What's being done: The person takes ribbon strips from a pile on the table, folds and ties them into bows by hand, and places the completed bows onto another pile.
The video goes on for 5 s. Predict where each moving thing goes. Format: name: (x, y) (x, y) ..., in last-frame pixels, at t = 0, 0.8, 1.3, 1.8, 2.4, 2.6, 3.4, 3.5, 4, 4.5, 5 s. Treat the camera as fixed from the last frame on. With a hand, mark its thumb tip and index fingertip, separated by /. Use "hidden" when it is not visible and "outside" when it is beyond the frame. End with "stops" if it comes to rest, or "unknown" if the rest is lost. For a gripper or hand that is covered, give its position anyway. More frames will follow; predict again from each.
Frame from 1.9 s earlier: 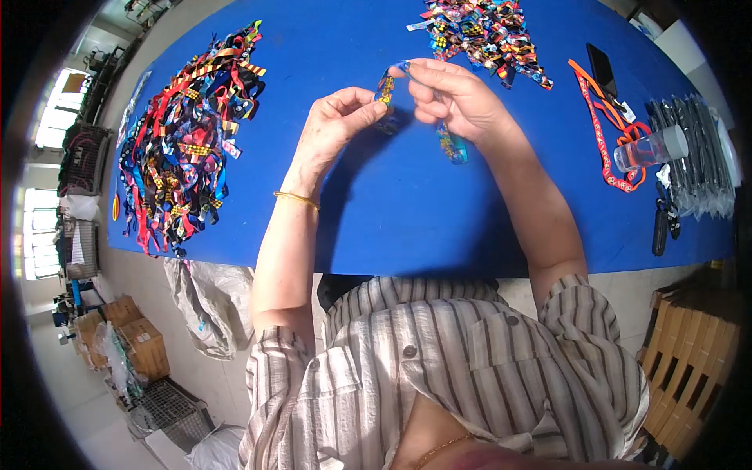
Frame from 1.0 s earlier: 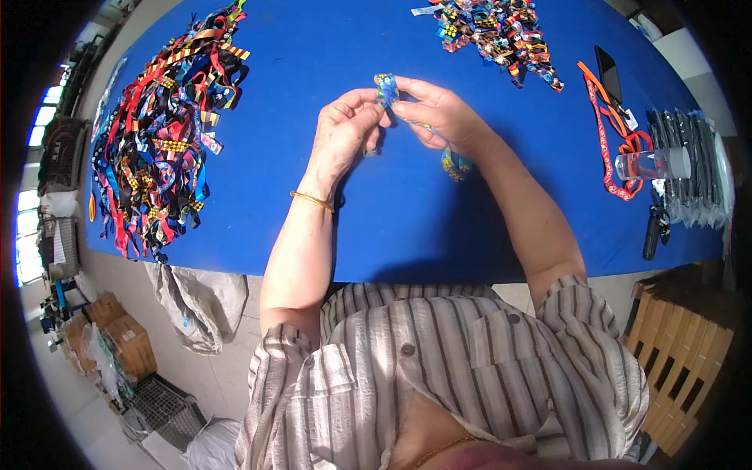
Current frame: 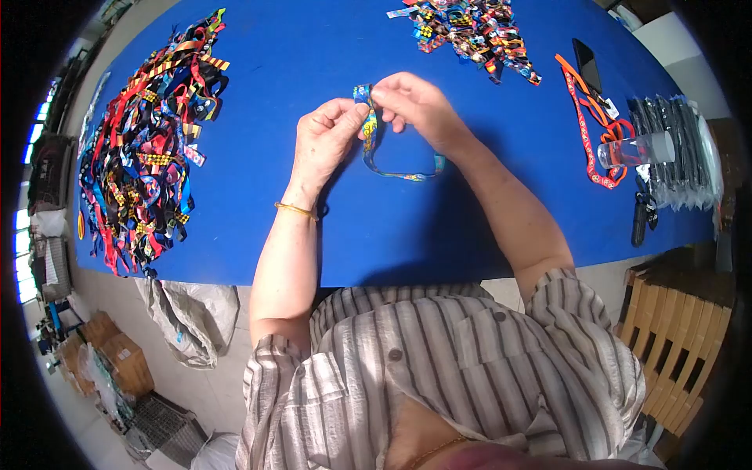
blue and yellow patterned ribbon: (369, 122) (387, 108) (374, 125) (357, 122) (366, 139) (355, 129) (332, 106) (328, 106) (333, 113) (347, 114) (360, 115)
left hand: (364, 108)/(371, 113) (335, 116)/(340, 110) (366, 118)/(366, 99) (348, 103)/(352, 107) (364, 114)/(366, 116) (346, 101)/(349, 104) (310, 90)/(320, 97) (304, 91)/(319, 95) (319, 94)/(328, 104) (335, 98)/(341, 107) (351, 103)/(360, 113)
right hand: (377, 94)/(374, 94) (388, 83)/(388, 89) (371, 102)/(369, 106) (361, 114)/(365, 117) (368, 102)/(370, 106) (360, 113)/(361, 116) (362, 145)/(360, 131) (364, 136)/(362, 120) (374, 103)/(364, 100) (375, 104)/(370, 99) (368, 112)/(354, 109)

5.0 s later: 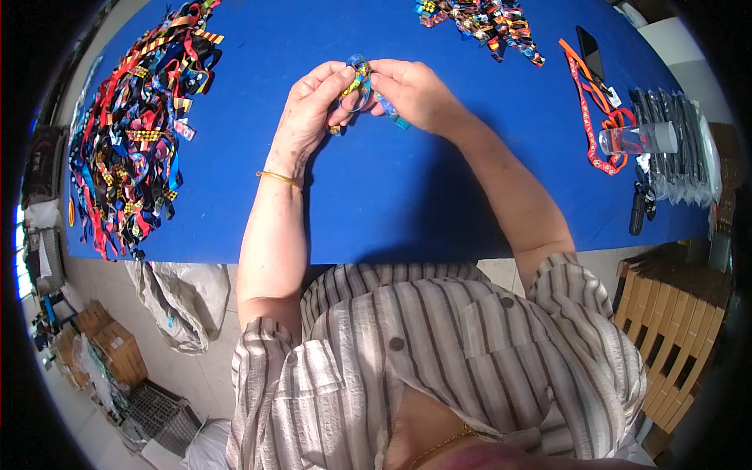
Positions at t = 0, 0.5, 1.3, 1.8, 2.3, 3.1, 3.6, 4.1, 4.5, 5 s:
blue and yellow patterned ribbon: (358, 82) (358, 81) (350, 68) (355, 73) (363, 87) (335, 85) (349, 82) (353, 75) (362, 70) (366, 67)
left hand: (349, 69)/(358, 80) (346, 67)/(358, 76) (322, 58)/(335, 55) (327, 60)/(339, 61) (333, 64)/(346, 64) (312, 64)/(318, 60) (336, 64)/(342, 61) (326, 59)/(340, 58) (328, 50)/(343, 51) (339, 60)/(351, 63)
right hand: (367, 80)/(352, 77) (371, 73)/(367, 73) (389, 47)/(386, 40) (386, 53)/(384, 52) (377, 67)/(376, 66) (355, 107)/(355, 105) (360, 87)/(358, 88) (374, 61)/(374, 62) (382, 55)/(382, 61) (372, 66)/(374, 70)

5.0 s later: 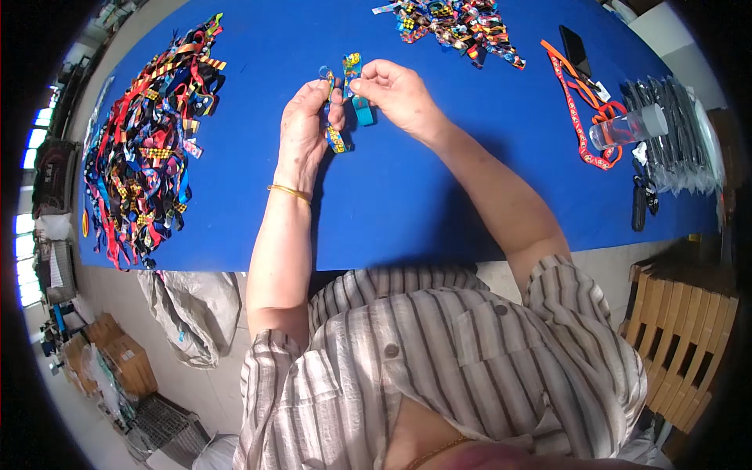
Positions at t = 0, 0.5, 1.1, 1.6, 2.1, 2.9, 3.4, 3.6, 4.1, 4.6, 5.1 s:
blue and yellow patterned ribbon: (348, 85) (345, 87) (343, 90) (335, 95) (343, 95) (355, 101) (332, 97) (328, 98) (335, 99) (346, 102) (357, 98)
left hand: (323, 81)/(335, 83) (328, 86)/(333, 90) (320, 85)/(330, 92) (324, 90)/(324, 91) (336, 91)/(341, 90) (359, 98)/(352, 100) (338, 91)/(334, 98) (334, 92)/(329, 97) (340, 97)/(333, 103) (353, 106)/(334, 108) (358, 104)/(340, 108)
right hand: (353, 84)/(356, 87) (352, 89)/(351, 92) (351, 92)/(351, 97) (347, 107)/(352, 111) (356, 106)/(362, 107) (357, 93)/(360, 96) (346, 101)/(347, 95) (344, 102)/(346, 101) (356, 107)/(359, 98) (359, 115)/(356, 95) (365, 112)/(363, 86)

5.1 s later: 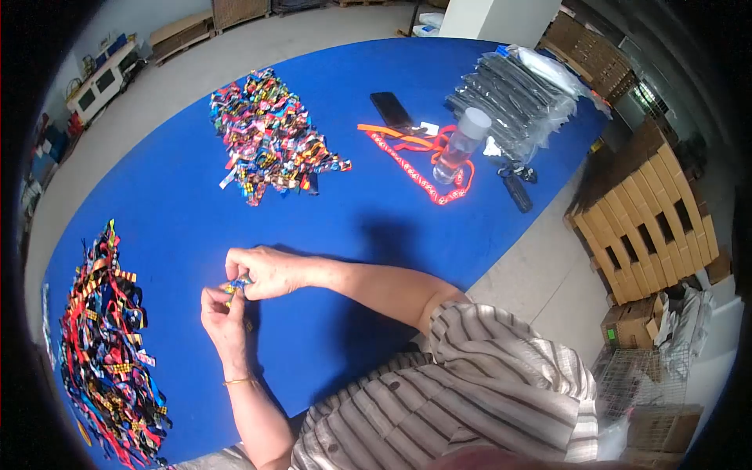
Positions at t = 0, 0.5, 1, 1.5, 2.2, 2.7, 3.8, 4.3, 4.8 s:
right hand: (247, 293)/(236, 273) (244, 287)/(238, 277) (242, 286)/(241, 272) (248, 287)/(248, 276) (249, 289)/(251, 281) (244, 292)/(248, 289) (243, 294)/(250, 291) (242, 281)/(252, 291) (245, 278)/(245, 279)

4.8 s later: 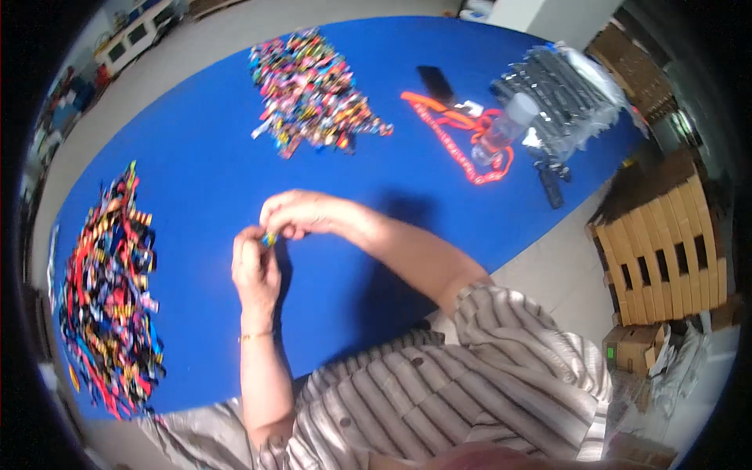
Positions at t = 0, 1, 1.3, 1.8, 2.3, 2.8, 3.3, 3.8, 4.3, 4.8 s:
blue and yellow patterned ribbon: (269, 239) (254, 242) (256, 241) (263, 241) (256, 233) (260, 227) (253, 228) (249, 231) (253, 231) (252, 237)
left hand: (266, 245)/(263, 245) (253, 245)/(252, 251) (252, 244)/(252, 251) (260, 247)/(258, 252) (251, 245)/(252, 251) (257, 247)/(255, 247) (248, 235)/(243, 229) (244, 238)/(240, 228) (243, 234)/(238, 221) (249, 236)/(247, 225)
right hand: (268, 227)/(268, 229) (252, 231)/(255, 235) (252, 226)/(257, 233) (262, 227)/(264, 230) (261, 224)/(263, 220) (263, 219)/(269, 212) (261, 213)/(261, 207) (261, 217)/(259, 210) (262, 221)/(260, 212) (261, 231)/(262, 221)

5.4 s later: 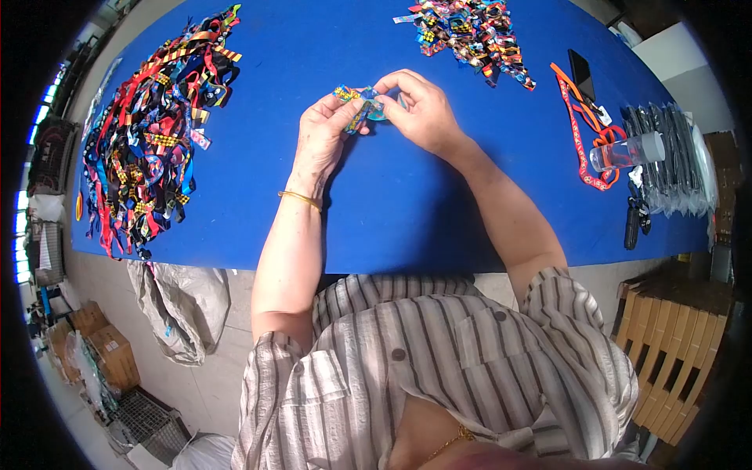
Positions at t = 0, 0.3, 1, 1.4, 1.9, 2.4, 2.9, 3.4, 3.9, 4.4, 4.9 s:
left hand: (358, 101)/(365, 94) (356, 102)/(363, 100) (367, 105)/(369, 104) (370, 103)/(372, 106) (350, 95)/(360, 88) (352, 99)/(356, 87) (353, 98)/(358, 89) (347, 98)/(349, 89) (344, 94)/(350, 88) (349, 93)/(356, 97) (349, 89)/(354, 93)
right hand: (382, 102)/(382, 92) (378, 103)/(381, 94) (388, 95)/(392, 88) (387, 99)/(382, 85) (395, 88)/(379, 80) (389, 95)/(374, 89) (386, 99)/(376, 89) (392, 88)/(386, 80) (393, 87)/(387, 78) (384, 88)/(377, 85) (391, 87)/(384, 90)

